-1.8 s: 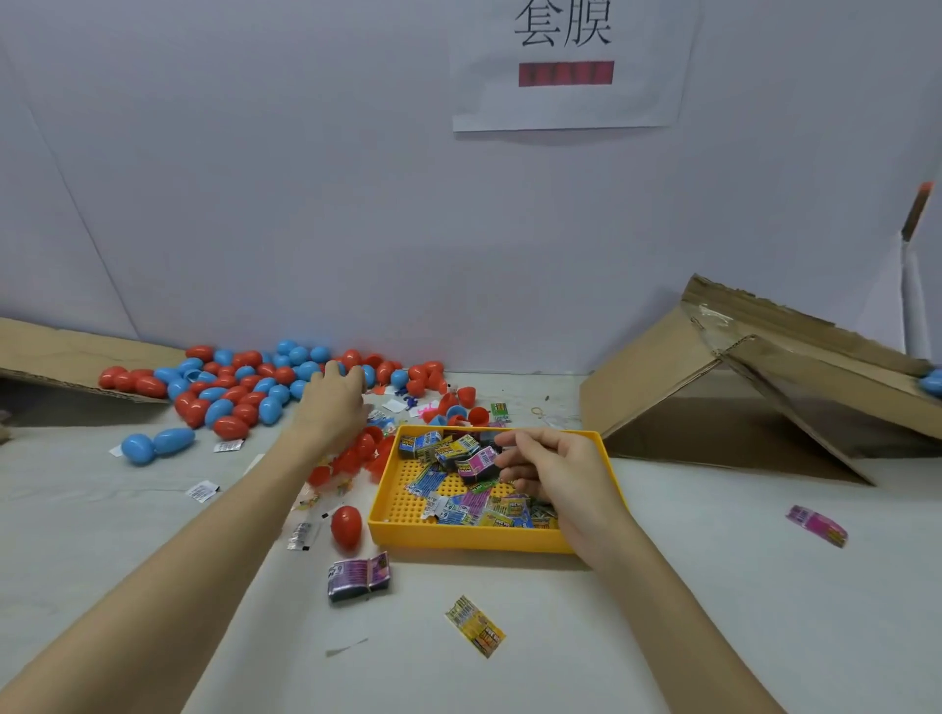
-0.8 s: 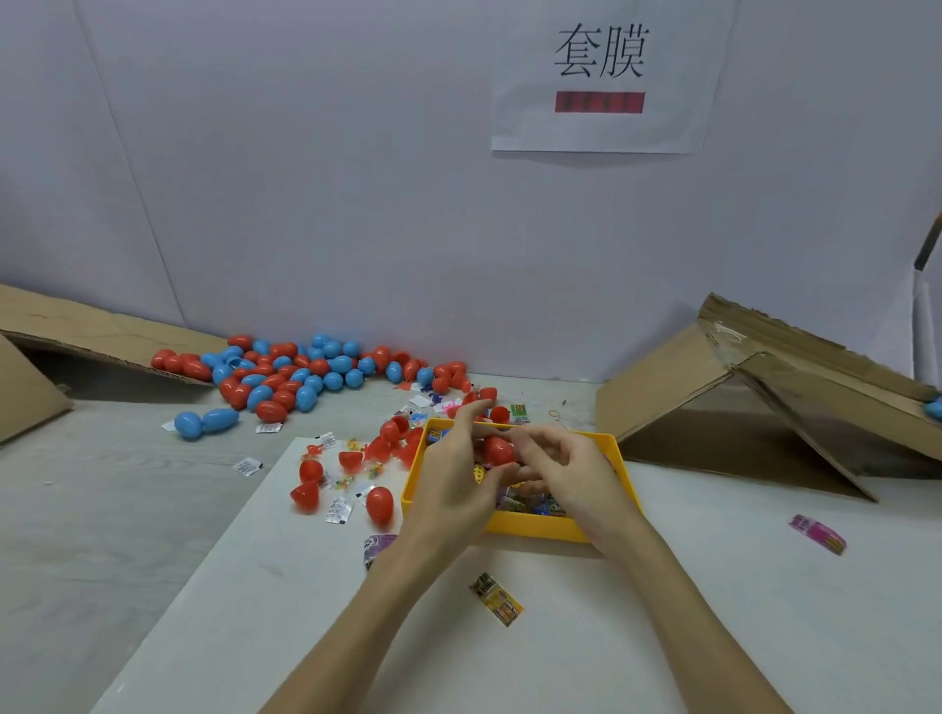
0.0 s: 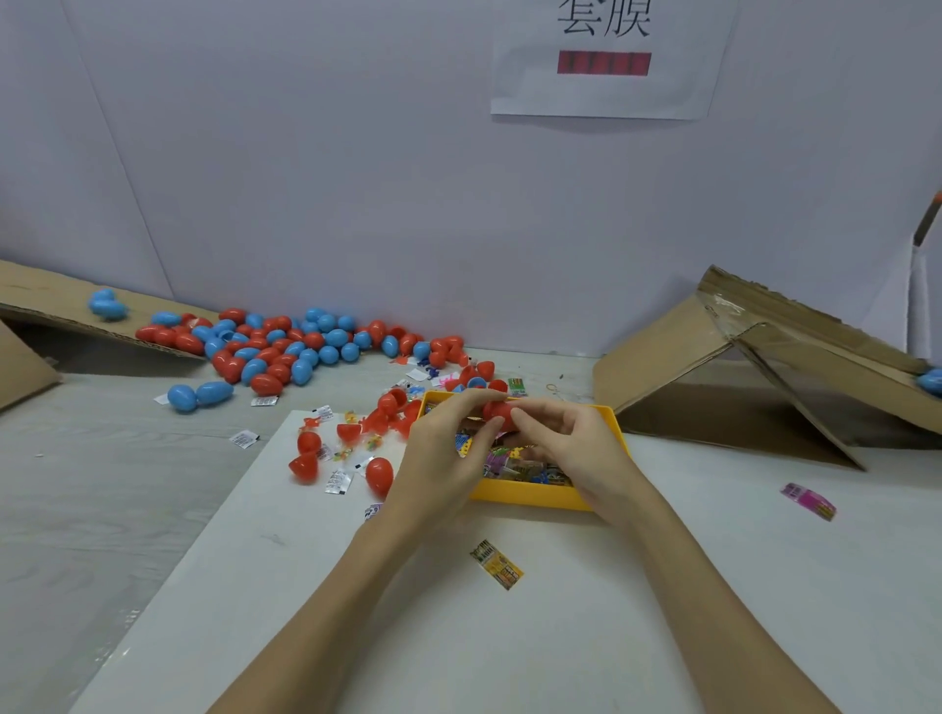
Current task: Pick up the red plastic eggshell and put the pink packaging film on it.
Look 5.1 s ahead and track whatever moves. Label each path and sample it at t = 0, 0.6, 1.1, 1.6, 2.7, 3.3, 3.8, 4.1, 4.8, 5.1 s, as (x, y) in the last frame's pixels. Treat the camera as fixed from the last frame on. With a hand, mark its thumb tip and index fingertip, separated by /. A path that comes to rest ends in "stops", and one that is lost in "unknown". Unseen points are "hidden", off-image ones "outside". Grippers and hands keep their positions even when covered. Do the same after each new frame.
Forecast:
red plastic egg: (500, 415) (455, 400) (457, 402) (460, 401) (493, 427) (488, 421) (492, 414) (490, 409) (484, 404) (493, 393)
pink film sleeve: hidden hidden hidden (522, 431) (513, 421) (510, 408) (514, 405) (506, 397) (503, 395) (515, 387)
left hand: (501, 421)/(506, 387) (452, 396)/(459, 370) (460, 402)/(464, 378) (463, 398)/(469, 375) (496, 423)/(504, 404) (497, 427)/(495, 394) (499, 421)/(494, 390) (493, 413)/(490, 396) (489, 402)/(482, 380) (505, 420)/(492, 363)
right hand: (515, 411)/(502, 405) (499, 437)/(490, 431) (470, 442)/(472, 473) (519, 422)/(518, 401) (523, 405)/(523, 399) (509, 413)/(518, 385) (514, 410)/(514, 394) (506, 407)/(518, 364) (503, 409)/(516, 366) (514, 402)/(511, 384)

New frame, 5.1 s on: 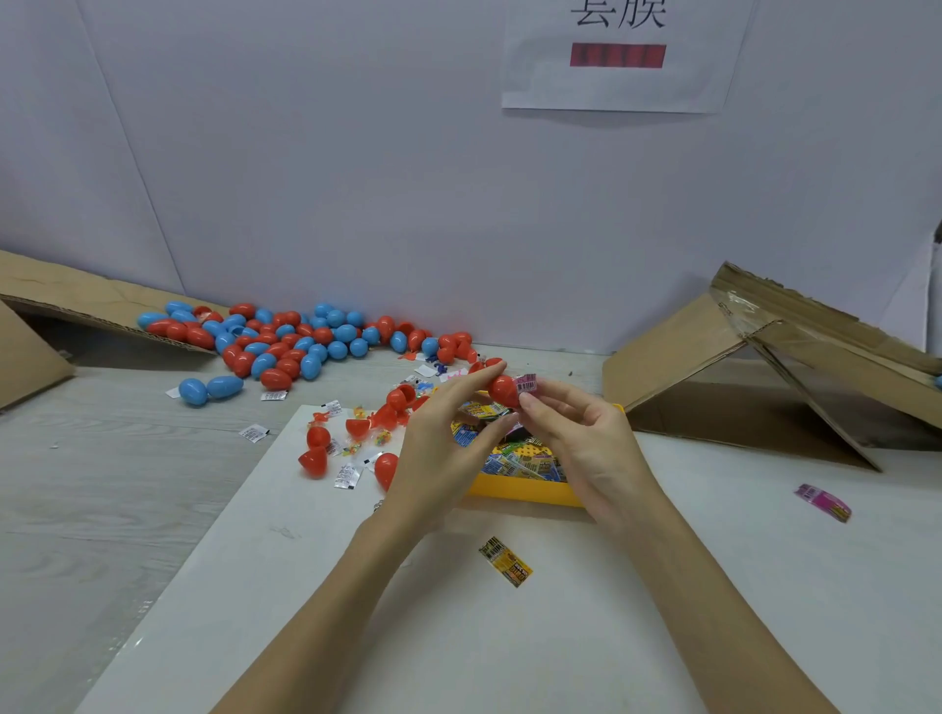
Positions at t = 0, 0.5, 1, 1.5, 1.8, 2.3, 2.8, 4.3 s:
pink film sleeve: (525, 384) (517, 399) (508, 415) (504, 403) (504, 397) (505, 402) (504, 408) (506, 399)
left hand: (515, 417)/(502, 360) (502, 404)/(507, 351) (491, 399)/(511, 371) (507, 416)/(508, 372) (512, 412)/(506, 375) (510, 416)/(508, 376) (510, 422)/(509, 376) (491, 399)/(493, 371)
right hand: (524, 399)/(521, 381) (519, 389)/(498, 389) (511, 389)/(482, 396) (518, 401)/(504, 400) (524, 387)/(491, 396) (521, 384)/(488, 399) (521, 386)/(493, 400) (522, 383)/(507, 398)

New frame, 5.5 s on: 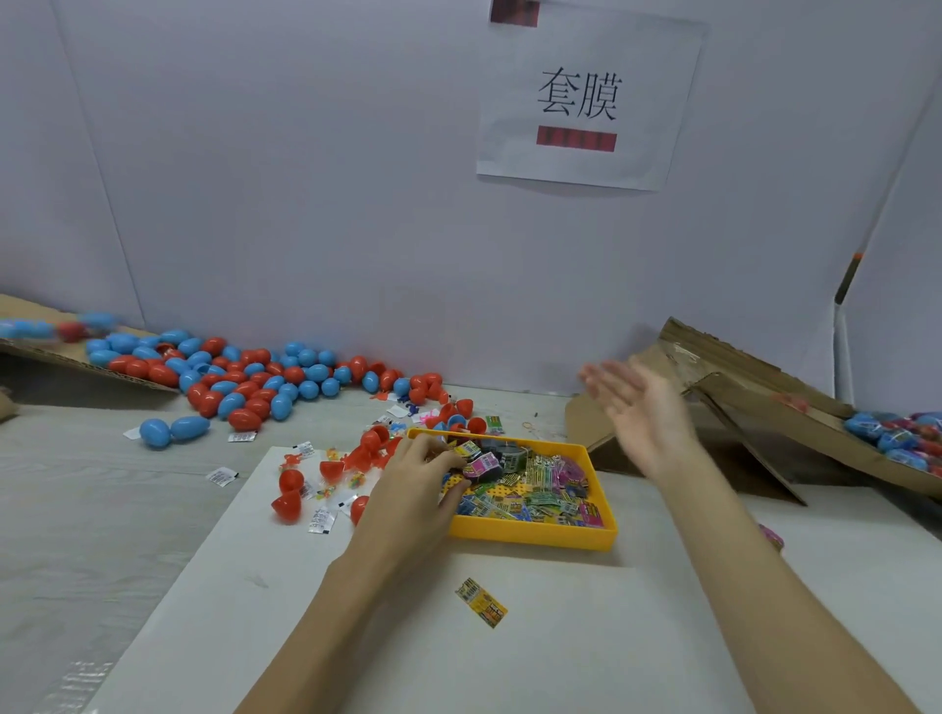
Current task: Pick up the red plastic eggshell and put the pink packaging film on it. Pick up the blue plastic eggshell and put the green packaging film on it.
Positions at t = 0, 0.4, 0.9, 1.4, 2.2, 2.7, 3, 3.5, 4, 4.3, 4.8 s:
blue plastic egg: hidden hidden hidden hidden (475, 437) (494, 458) (482, 453) (443, 446) (446, 449) (459, 446) (472, 453)
green film sleeve: hidden hidden hidden hidden hidden hidden hidden hidden (501, 484) (513, 466) (512, 466)
left hand: (467, 477)/(466, 454) (461, 475)/(450, 448) (351, 395)/(346, 382) (372, 392)/(367, 381) (485, 461)/(476, 419) (506, 473)/(496, 436) (492, 464)/(486, 428) (457, 441)/(451, 432) (462, 442)/(454, 436) (471, 443)/(464, 431) (479, 449)/(478, 437)
right hand: (624, 363)/(600, 367) (538, 435)/(516, 445) (526, 442)/(506, 452) (523, 440)/(504, 453) (499, 440)/(490, 437) (513, 430)/(500, 441) (501, 441)/(491, 442) (493, 499)/(508, 491) (513, 466)/(505, 477) (527, 457)/(515, 452) (520, 455)/(518, 459)

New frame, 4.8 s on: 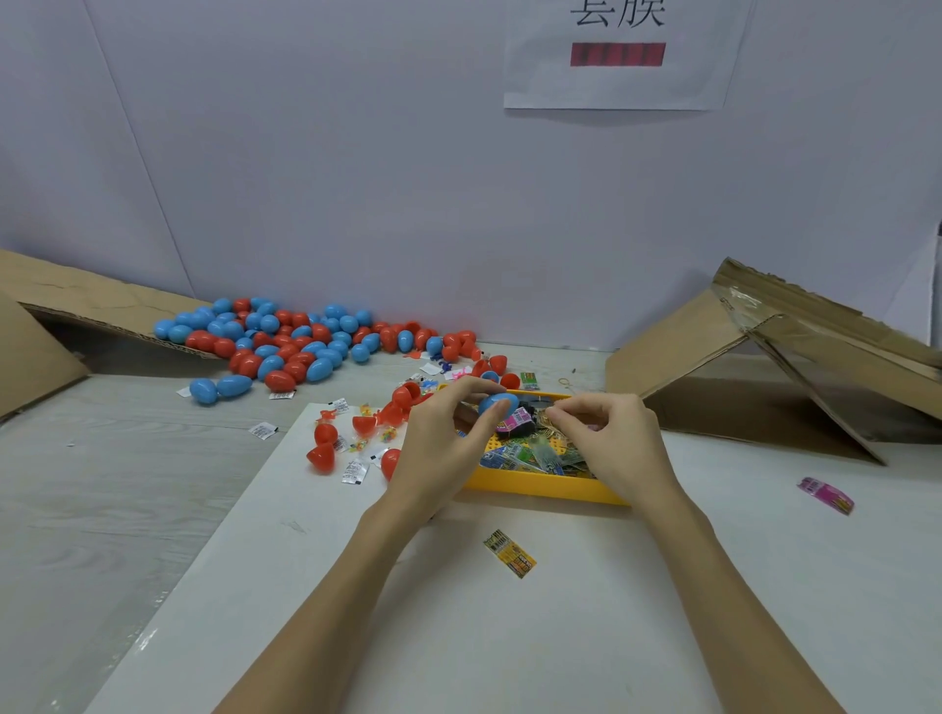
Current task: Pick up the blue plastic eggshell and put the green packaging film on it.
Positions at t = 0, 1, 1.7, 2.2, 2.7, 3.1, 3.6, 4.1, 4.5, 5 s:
blue plastic egg: (499, 405) (514, 416) (502, 406) (503, 404) (507, 390) (511, 384) (515, 409) (506, 402) (518, 403) (517, 397)
green film sleeve: (543, 420) (536, 415) (521, 394) (520, 392) (525, 401) (521, 399) (515, 400) (499, 405) (523, 403) (516, 399)
left hand: (507, 401)/(506, 389) (518, 421)/(518, 384) (512, 408)/(503, 393) (516, 410)/(505, 390) (508, 407)/(510, 355) (509, 399)/(514, 357) (503, 394)/(520, 371) (490, 377)/(499, 393) (514, 400)/(516, 380) (503, 383)/(513, 383)
right hand: (551, 408)/(550, 412) (546, 387)/(534, 403) (529, 401)/(528, 380) (528, 398)/(525, 384) (525, 394)/(521, 388) (527, 384)/(509, 386) (518, 385)/(499, 400) (505, 398)/(501, 417) (545, 375)/(518, 432) (494, 423)/(515, 370)

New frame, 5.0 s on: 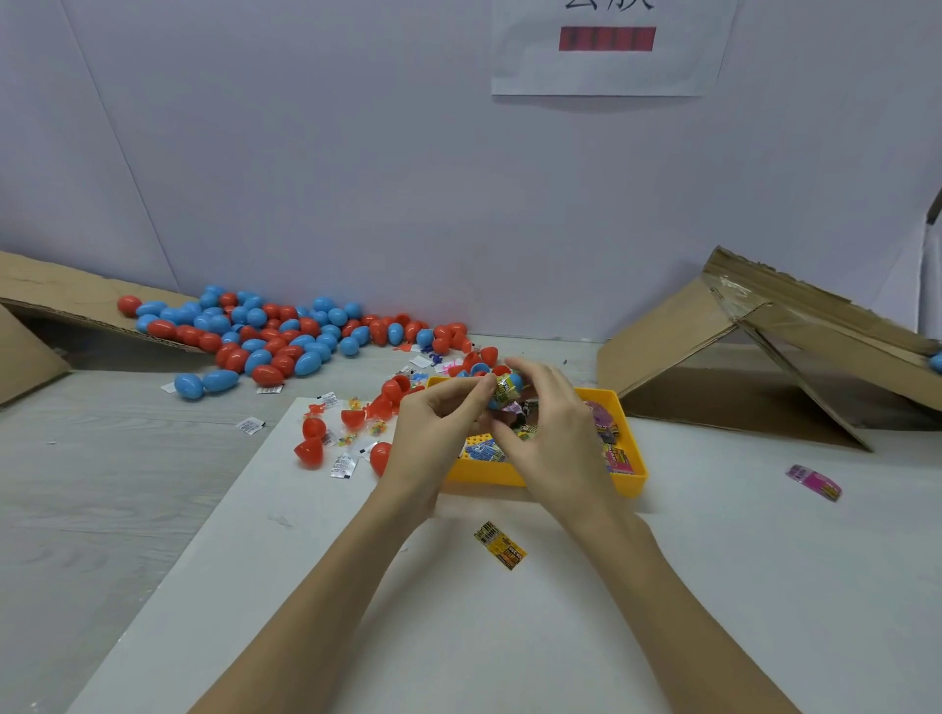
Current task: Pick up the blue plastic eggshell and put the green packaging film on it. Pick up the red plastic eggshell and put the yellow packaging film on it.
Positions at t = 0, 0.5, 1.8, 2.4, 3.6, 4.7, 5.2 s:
blue plastic egg: (506, 389) (514, 388) (506, 389) (664, 270) hidden hidden hidden
green film sleeve: (505, 390) (513, 388) (508, 388) (666, 279) hidden hidden hidden
left hand: (492, 374)/(501, 375) (499, 376)/(504, 373) (506, 402)/(498, 368) (494, 394)/(488, 357) (395, 343)/(394, 331) (479, 387)/(497, 362) (513, 390)/(506, 354)
right hand: (483, 415)/(504, 362) (493, 407)/(517, 360) (527, 387)/(513, 375) (664, 294)/(644, 282) (539, 388)/(515, 394) (522, 383)/(519, 373) (517, 382)/(524, 382)

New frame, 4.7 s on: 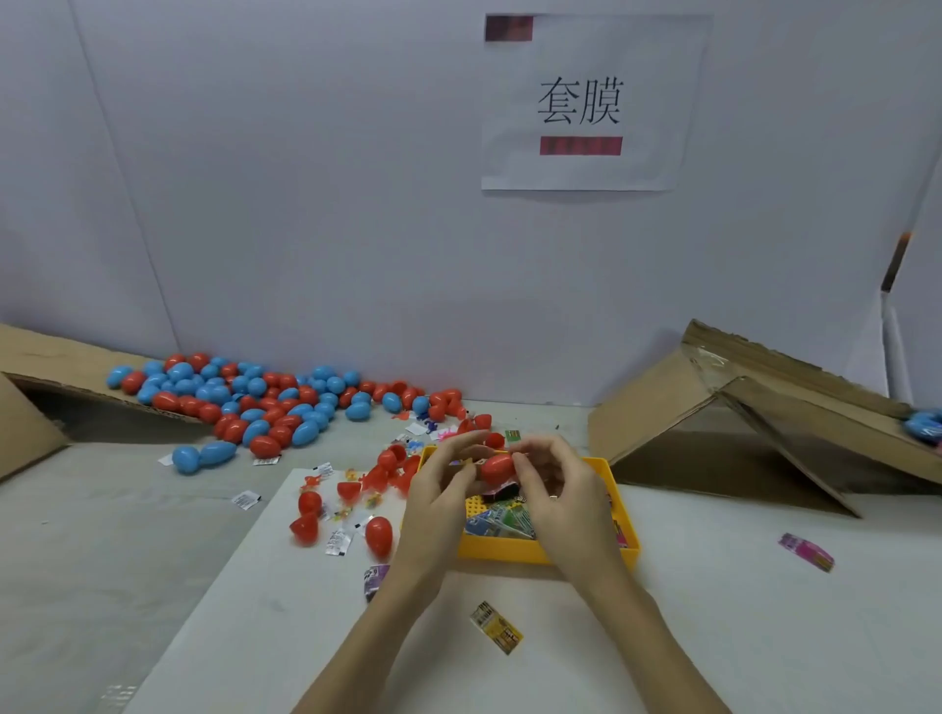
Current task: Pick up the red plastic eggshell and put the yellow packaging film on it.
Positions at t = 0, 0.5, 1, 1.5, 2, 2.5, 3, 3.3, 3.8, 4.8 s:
red plastic egg: (496, 467) (508, 459) (496, 472) (455, 450) (454, 453) (475, 465) (490, 481) (487, 479) (491, 465) (494, 446)
yellow film sleeve: hidden hidden hidden hidden (524, 511) (521, 484) (514, 476) (508, 469) (507, 448) (510, 459)
left hand: (473, 461)/(491, 436) (506, 465)/(498, 429) (506, 477)/(506, 444) (438, 437)/(457, 427) (441, 439)/(458, 433) (462, 446)/(484, 453) (481, 456)/(499, 477) (478, 456)/(496, 483) (495, 465)/(502, 454) (496, 464)/(494, 417)
right hand: (514, 457)/(512, 447) (510, 456)/(517, 455) (515, 455)/(509, 469) (488, 525)/(503, 515) (514, 484)/(513, 487) (524, 459)/(520, 465) (523, 451)/(518, 462) (516, 451)/(508, 460) (515, 455)/(515, 443) (513, 447)/(496, 447)

